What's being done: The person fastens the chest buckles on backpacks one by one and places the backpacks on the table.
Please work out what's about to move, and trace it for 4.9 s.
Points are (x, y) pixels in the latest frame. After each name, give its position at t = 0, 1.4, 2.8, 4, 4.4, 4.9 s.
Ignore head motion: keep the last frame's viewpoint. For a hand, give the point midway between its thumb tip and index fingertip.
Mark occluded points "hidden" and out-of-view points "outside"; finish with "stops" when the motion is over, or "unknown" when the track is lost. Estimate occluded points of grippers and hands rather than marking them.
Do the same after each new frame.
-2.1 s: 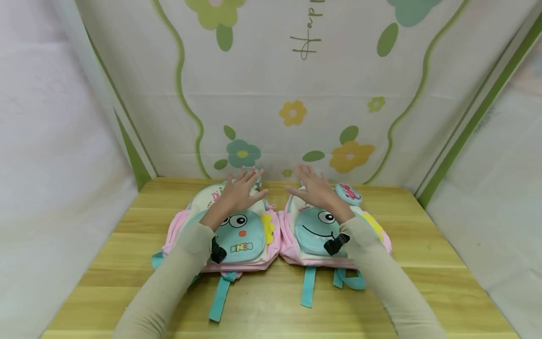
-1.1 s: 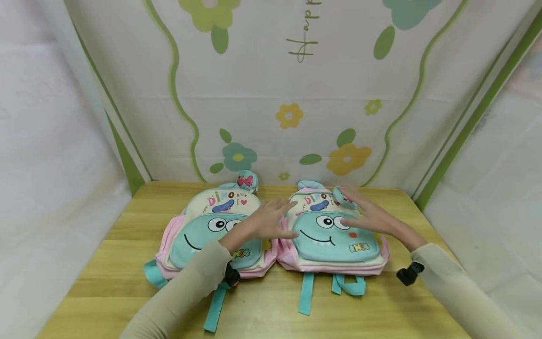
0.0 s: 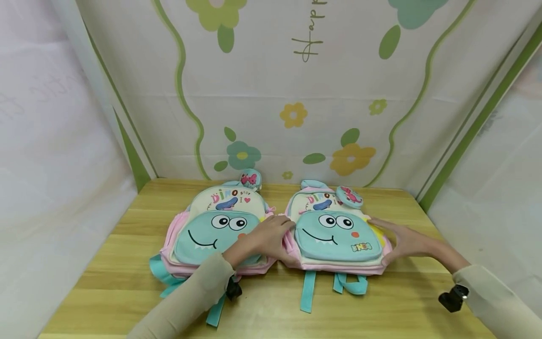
pink and teal dinosaur backpack: (334, 232) (351, 230) (363, 220) (361, 206) (352, 204) (340, 206)
left hand: (297, 245) (318, 245) (329, 245) (340, 243) (329, 233) (322, 186)
right hand: (377, 242) (397, 242) (414, 210) (383, 175) (365, 169) (343, 168)

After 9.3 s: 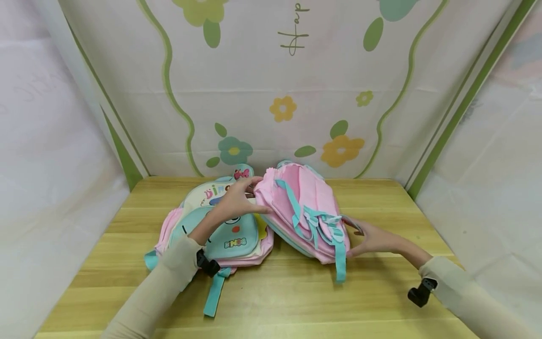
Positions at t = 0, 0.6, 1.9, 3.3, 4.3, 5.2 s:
pink and teal dinosaur backpack: (302, 211) (314, 214) (330, 218) stops
left hand: (267, 195) (277, 208) (293, 230) (338, 223) (353, 227) (335, 220)
right hand: (344, 235) (357, 236) (377, 233) (363, 219) (356, 227) (354, 229)

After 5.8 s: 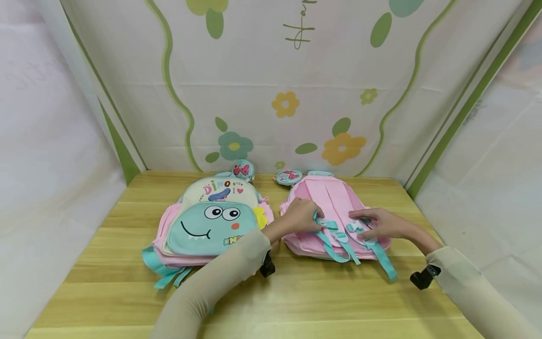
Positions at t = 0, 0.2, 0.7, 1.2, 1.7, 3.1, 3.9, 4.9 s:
left hand: (325, 224) (323, 225) (323, 224) (322, 224) (322, 224) (323, 222) (326, 219) (334, 217)
right hand: (355, 228) (355, 228) (355, 230) (356, 230) (357, 228) (346, 230) (350, 224) (347, 217)

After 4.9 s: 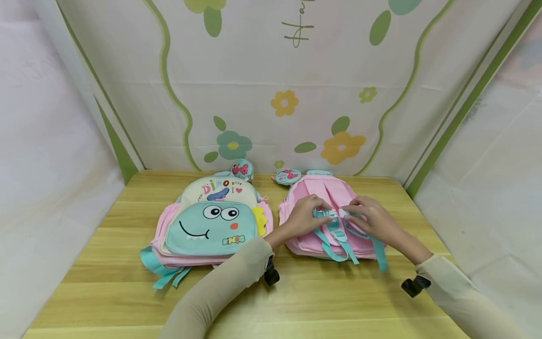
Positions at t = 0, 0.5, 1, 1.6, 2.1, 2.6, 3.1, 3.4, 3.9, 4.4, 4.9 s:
left hand: (333, 217) (334, 218) (335, 218) (335, 218) (335, 218) (335, 218) (335, 219) (337, 218) (336, 219) (322, 216) (268, 209)
right hand: (346, 216) (345, 217) (344, 216) (343, 216) (343, 216) (343, 216) (342, 217) (342, 217) (341, 218) (336, 211) (297, 208)

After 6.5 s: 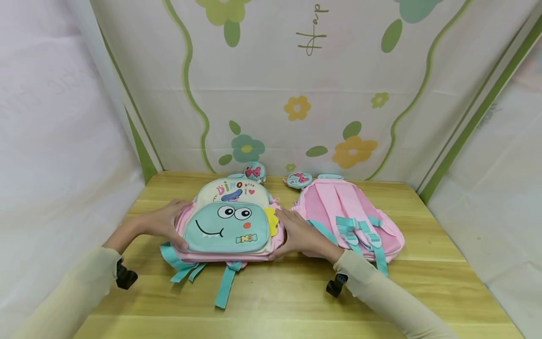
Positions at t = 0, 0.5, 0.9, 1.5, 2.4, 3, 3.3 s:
pink and teal dinosaur backpack: (229, 221) (230, 220) (231, 219) (236, 218) (240, 215) (244, 207) (243, 204)
left hand: (189, 224) (188, 227) (190, 227) (195, 229) (204, 230) (219, 231) (225, 233)
right hand: (271, 233) (270, 232) (272, 230) (272, 215) (268, 197) (249, 173) (233, 170)

